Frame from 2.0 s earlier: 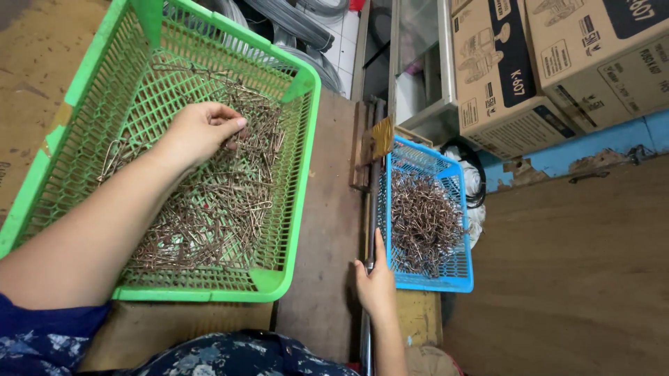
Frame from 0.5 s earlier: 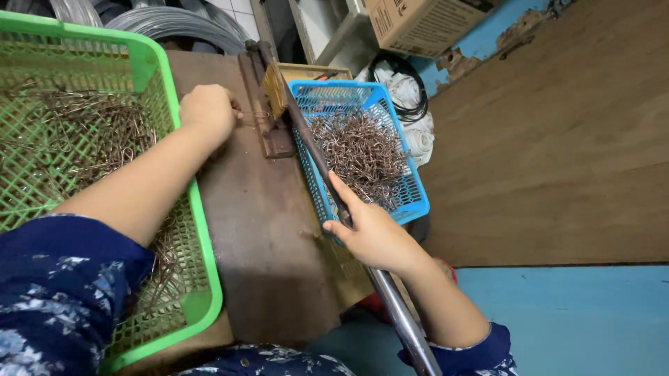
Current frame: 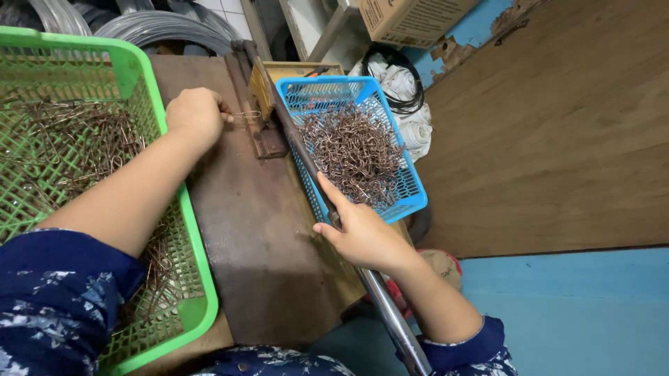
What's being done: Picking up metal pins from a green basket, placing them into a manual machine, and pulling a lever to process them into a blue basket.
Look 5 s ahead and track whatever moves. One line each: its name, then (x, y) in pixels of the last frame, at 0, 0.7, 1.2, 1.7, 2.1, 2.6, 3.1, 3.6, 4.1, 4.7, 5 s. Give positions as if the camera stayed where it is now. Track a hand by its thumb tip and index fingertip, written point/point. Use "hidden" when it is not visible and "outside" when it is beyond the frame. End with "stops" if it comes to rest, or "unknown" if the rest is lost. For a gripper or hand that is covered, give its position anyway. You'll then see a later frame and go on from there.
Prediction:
long steel press lever: (324, 193) (318, 194) (304, 204) (305, 204) (308, 209) stops
copper-colored wire pin: (244, 115) (263, 116) (269, 114) (270, 113) (267, 124) (267, 124) (267, 124) (267, 124) (262, 125) stops
left hand: (226, 118)/(227, 116) (258, 122)/(254, 114) (259, 125)/(252, 107) (248, 119)/(246, 93) (356, 198)/(353, 165) (355, 199)/(351, 170) (349, 201)/(351, 173) (348, 199)/(350, 168) (261, 135)/(251, 106) (253, 124)/(250, 125) (251, 126)/(252, 127)
right hand: (318, 233)/(317, 176) (314, 235)/(315, 177) (301, 240)/(307, 188) (302, 237)/(308, 187) (299, 235)/(311, 217) (302, 243)/(314, 224) (305, 241)/(315, 222) (305, 239)/(315, 221) (300, 240)/(312, 202) (300, 244)/(309, 203) (303, 247)/(312, 199)

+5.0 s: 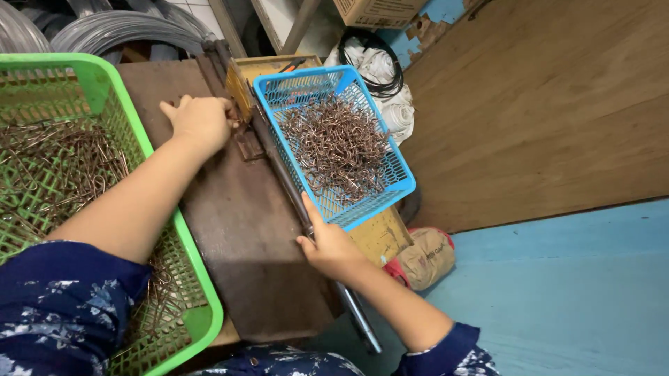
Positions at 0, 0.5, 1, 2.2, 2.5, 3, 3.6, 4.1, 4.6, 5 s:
long steel press lever: (300, 207) (328, 176) (298, 206) (309, 187) (308, 183) (306, 186) (300, 190) (302, 192) (304, 190) (323, 188)
copper-colored wire pin: (239, 124) (246, 169) (274, 126) hidden hidden hidden hidden hidden hidden hidden
copper-colored wire pin: hidden hidden hidden hidden hidden hidden (31, 211) (56, 213) (90, 194) (222, 128)
left hand: (232, 125)/(233, 125) (237, 174)/(235, 168) (266, 130)/(261, 139) (156, 228)/(144, 198) (96, 250)/(26, 198) (108, 260)/(87, 247) (41, 206)/(53, 205) (53, 218)/(63, 204) (90, 207)/(89, 192) (196, 138)/(197, 146)
right hand: (300, 242)/(303, 194) (332, 213)/(325, 156) (299, 238)/(302, 193) (308, 220)/(313, 179) (308, 215)/(313, 174) (308, 217)/(311, 176) (303, 219)/(305, 178) (305, 221)/(307, 179) (306, 221)/(310, 178) (323, 226)/(319, 175)

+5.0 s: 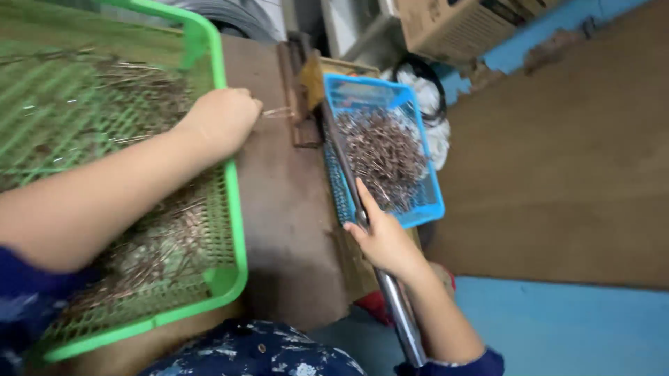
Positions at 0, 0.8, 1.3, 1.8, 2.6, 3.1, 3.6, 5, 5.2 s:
long steel press lever: (354, 193) (359, 193) (357, 195) (353, 196) (339, 201) (335, 204) stops
copper-colored wire pin: (274, 112) (285, 103) (282, 107) (293, 106) (302, 106) (304, 104) (304, 104) hidden (290, 104)
left hand: (246, 115)/(244, 123) (254, 95)/(260, 102) (262, 110)/(262, 106) (286, 107)/(286, 100) (286, 108)/(288, 104) (381, 197)/(383, 164) (376, 201)/(373, 174) (292, 107)/(289, 74) (283, 105)/(279, 100)
right hand: (345, 230)/(354, 179) (351, 231)/(359, 178) (350, 231)/(358, 183) (347, 231)/(354, 184) (333, 235)/(343, 191) (328, 231)/(340, 208) (323, 235)/(339, 212) (322, 235)/(335, 193) (323, 237)/(335, 190)

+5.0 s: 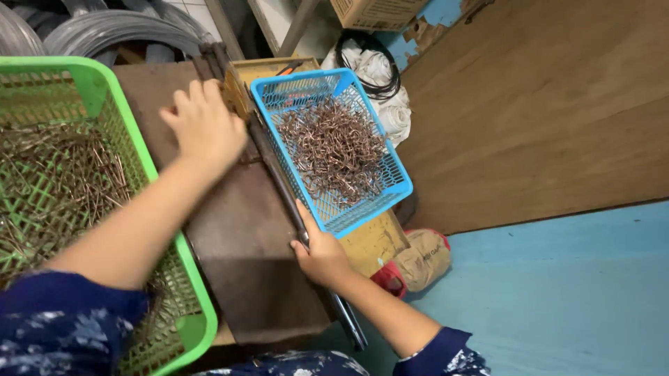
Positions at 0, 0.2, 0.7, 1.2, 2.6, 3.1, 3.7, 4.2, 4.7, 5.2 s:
long steel press lever: (294, 214) (293, 212) (332, 175) (311, 203) (306, 198) (307, 196) (305, 198) (306, 200) (321, 199) (332, 190)
copper-colored wire pin: hidden (229, 118) (239, 140) (235, 181) hidden hidden hidden hidden hidden hidden
copper-colored wire pin: hidden hidden hidden hidden hidden hidden hidden (94, 209) (184, 148) (241, 117)
left hand: (229, 123)/(216, 90) (223, 121)/(217, 117) (233, 133)/(236, 134) (209, 165)/(210, 165) (80, 242)/(40, 229) (158, 302)/(151, 221) (129, 269)/(124, 261) (90, 217)/(94, 196) (181, 168)/(177, 160) (232, 122)/(232, 119)
right hand: (294, 246)/(297, 201) (293, 249)/(295, 199) (329, 205)/(321, 159) (307, 242)/(313, 185) (302, 228)/(309, 190) (303, 224)/(308, 186) (301, 228)/(307, 191) (301, 230)/(307, 192) (316, 237)/(317, 185) (331, 223)/(327, 172)

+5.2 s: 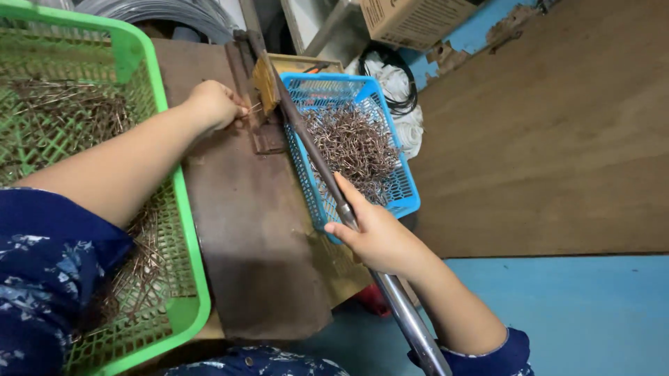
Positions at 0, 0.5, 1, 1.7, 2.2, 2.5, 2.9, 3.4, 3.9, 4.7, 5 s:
long steel press lever: (337, 194) (323, 209) (314, 210) (311, 210) stops
copper-colored wire pin: (254, 109) (259, 109) (260, 109) (267, 107) (269, 108) (269, 108) (269, 108) (269, 108) (269, 108) (255, 110) (256, 109)
left hand: (245, 113)/(244, 110) (258, 108)/(253, 107) (246, 119)/(238, 112) (247, 110)/(247, 106) (344, 179)/(347, 146) (347, 198)/(357, 148) (348, 195)/(355, 149) (344, 193)/(354, 156) (342, 193)/(350, 158) (242, 113)/(239, 108) (241, 114)/(240, 108)
right hand: (331, 228)/(334, 175) (315, 246)/(323, 192) (308, 245)/(316, 197) (302, 245)/(311, 196) (303, 243)/(313, 202) (297, 245)/(313, 201) (301, 240)/(309, 207) (302, 240)/(310, 211) (300, 242)/(310, 209) (297, 244)/(310, 200) (300, 243)/(315, 198)

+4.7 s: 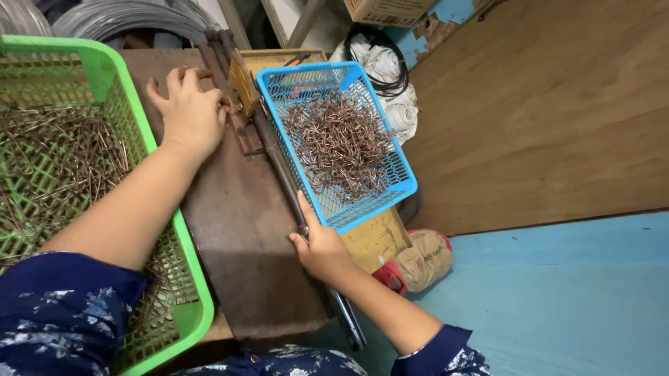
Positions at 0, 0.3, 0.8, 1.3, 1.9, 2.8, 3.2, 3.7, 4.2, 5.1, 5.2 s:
long steel press lever: (295, 206) (299, 205) (300, 208) (328, 143) (293, 203) (296, 206) (300, 194) (300, 189) (301, 191) stops
copper-colored wire pin: (235, 108) (237, 107) (236, 116) (253, 137) (225, 116) hidden hidden hidden hidden hidden hidden
left hand: (223, 112)/(219, 107) (222, 113)/(221, 107) (226, 119)/(224, 114) (233, 134)/(233, 133) (202, 128)/(202, 127) (150, 156)/(117, 91) (139, 217)/(65, 149) (159, 281)/(148, 213) (131, 255)/(147, 215) (145, 168)/(138, 136) (143, 167)/(136, 130)
right hand: (293, 238)/(301, 193) (296, 236)/(306, 190) (298, 246)/(303, 192) (339, 185)/(329, 128) (291, 239)/(298, 191) (293, 237)/(301, 192) (298, 225)/(305, 181) (299, 221)/(305, 176) (298, 223)/(305, 179) (305, 225)/(312, 182) (305, 226)/(311, 183)

